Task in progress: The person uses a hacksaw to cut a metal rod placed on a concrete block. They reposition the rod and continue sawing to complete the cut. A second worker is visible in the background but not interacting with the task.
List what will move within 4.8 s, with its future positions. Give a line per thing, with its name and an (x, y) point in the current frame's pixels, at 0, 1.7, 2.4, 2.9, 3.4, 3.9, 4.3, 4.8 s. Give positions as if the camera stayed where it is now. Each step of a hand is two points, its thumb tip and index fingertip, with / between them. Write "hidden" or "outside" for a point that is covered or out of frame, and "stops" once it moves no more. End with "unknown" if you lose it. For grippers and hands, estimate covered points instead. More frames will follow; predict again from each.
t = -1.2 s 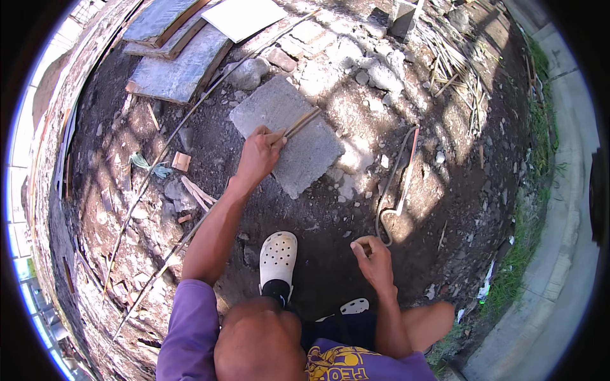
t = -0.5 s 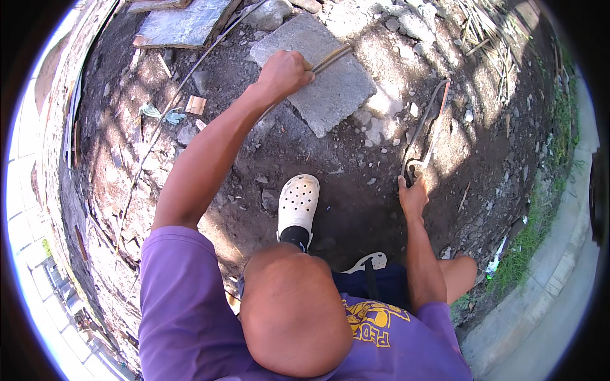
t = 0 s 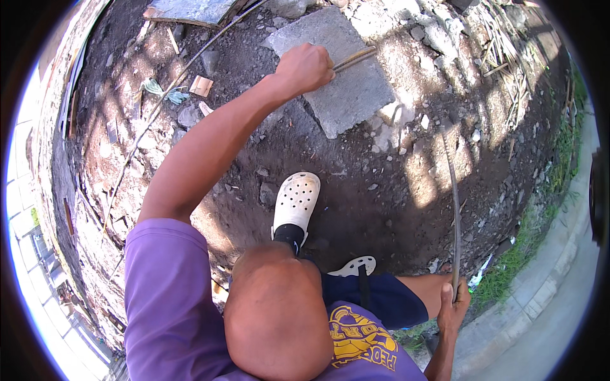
hacksaw with metal frame: (456, 214) (301, 152) (300, 152) (298, 152) (304, 155) (305, 154) (298, 150) (305, 152)
long steel rebar rod: (351, 63) (249, 127) (246, 128) (249, 125) (240, 134) (236, 138) (247, 128) (236, 139)
right hand: (447, 284)/(448, 293) (310, 201)/(321, 210) (307, 202)/(315, 208) (306, 203)/(314, 209) (301, 204)/(312, 210) (305, 201)/(315, 208) stops

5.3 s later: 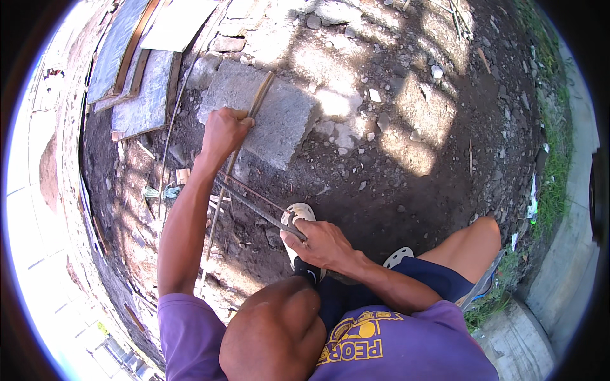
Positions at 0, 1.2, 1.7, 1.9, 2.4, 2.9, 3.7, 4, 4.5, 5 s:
hacksaw with metal frame: (252, 204) (251, 202) (262, 205) (264, 204) (267, 205) (271, 209) (294, 179) (290, 152) (262, 158) (245, 149)
long steel rebar rod: (213, 227) (218, 211) (268, 97) (270, 98) (269, 98) (269, 98) (214, 225) (214, 225) (211, 236) (206, 232)
short steel rebar piece: (254, 105) (258, 105) (267, 105) (269, 104) (270, 104) (269, 104) (143, 118) (173, 118) (197, 140) (197, 140)
left hand: (252, 121)/(249, 114) (253, 120)/(248, 121) (255, 119)/(250, 122) (255, 120)/(251, 122) (255, 118)/(252, 120) (255, 118)/(251, 120) (141, 131)/(138, 129) (165, 131)/(157, 129) (232, 179)/(241, 185) (232, 160)/(242, 168)
right hand: (284, 236)/(303, 236) (284, 236)/(303, 237) (297, 239)/(320, 243) (295, 239)/(317, 243) (308, 242)/(331, 248) (306, 246)/(328, 248) (345, 241)/(367, 252) (345, 225)/(359, 245) (315, 206)/(334, 228) (293, 184)/(315, 209)

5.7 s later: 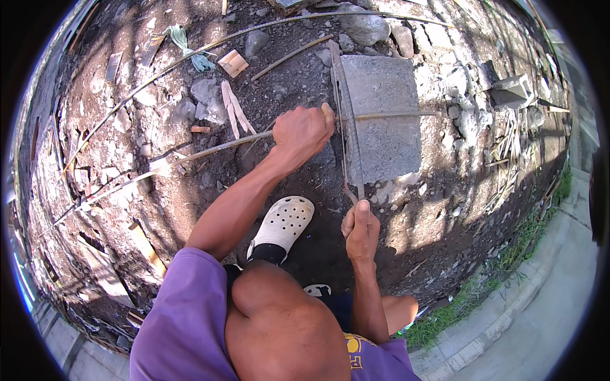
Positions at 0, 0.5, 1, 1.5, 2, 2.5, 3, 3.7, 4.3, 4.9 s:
hacksaw with metal frame: (350, 129) (352, 132) (352, 137) (352, 139) (346, 116) (351, 128) (333, 95) (346, 109) (352, 132) (359, 167)
long steel rebar rod: (229, 145) (228, 146) (221, 147) (217, 149) (220, 149) (225, 148) (215, 148) (227, 146) (239, 142) (237, 145)
right hand: (365, 202)/(351, 228) (367, 202)/(354, 228) (365, 206)/(352, 231) (364, 207)/(352, 230) (362, 183)/(355, 203) (365, 193)/(359, 220) (344, 150)/(339, 164) (367, 180)/(359, 216) (368, 207)/(358, 239) (374, 244)/(366, 273)

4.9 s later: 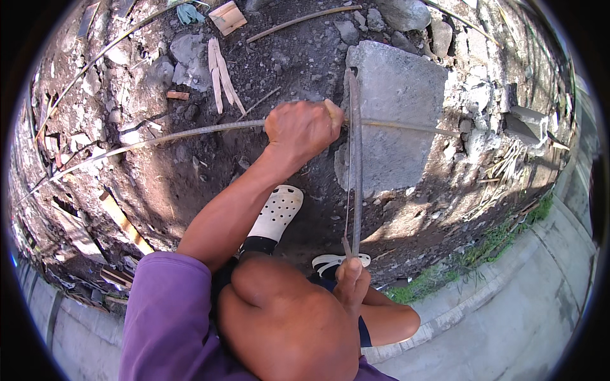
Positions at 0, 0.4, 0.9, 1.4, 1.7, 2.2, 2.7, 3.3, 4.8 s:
hacksaw with metal frame: (356, 170) (358, 108) (359, 91) (361, 93) (356, 181) (356, 191) (357, 191) (358, 167) (356, 193)
right hand: (355, 259)/(341, 279) (357, 205)/(341, 230) (361, 185)/(344, 216) (361, 184)/(344, 216) (351, 260)/(337, 280) (355, 277)/(339, 292) (352, 271)/(335, 289) (356, 242)/(342, 270) (353, 274)/(338, 293)

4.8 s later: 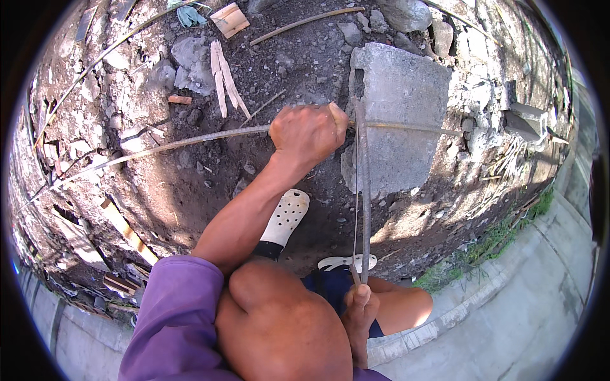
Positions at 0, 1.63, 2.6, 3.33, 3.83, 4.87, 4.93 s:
hacksaw with metal frame: (364, 195) (366, 164) (367, 186) (368, 101) (368, 100) (368, 97) (365, 109)
left hand: (335, 107)/(322, 126) (334, 109)/(322, 127) (333, 109)/(323, 128) (333, 107)/(324, 124) (335, 107)/(323, 125) (322, 105)/(302, 126) (320, 104)/(301, 125)
right hand: (364, 276)/(348, 296) (368, 244)/(353, 272) (367, 259)/(350, 285) (362, 197)/(350, 226) (367, 197)/(354, 225) (368, 192)/(350, 226) (364, 208)/(348, 238)

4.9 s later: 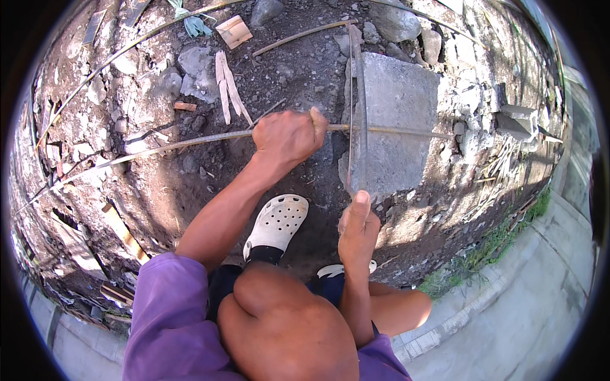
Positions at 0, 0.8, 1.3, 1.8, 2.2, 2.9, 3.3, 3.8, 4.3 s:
hacksaw with metal frame: (360, 114) (363, 194) (365, 205) (366, 209) (357, 137) (368, 202) (362, 189) (356, 159) (358, 138)
right hand: (362, 207)/(347, 238) (366, 266)/(351, 294) (370, 277)/(354, 302) (371, 284)/(355, 310) (365, 223)/(354, 252) (374, 273)/(358, 305) (364, 270)/(350, 294) (355, 249)/(348, 268) (364, 227)/(351, 254)

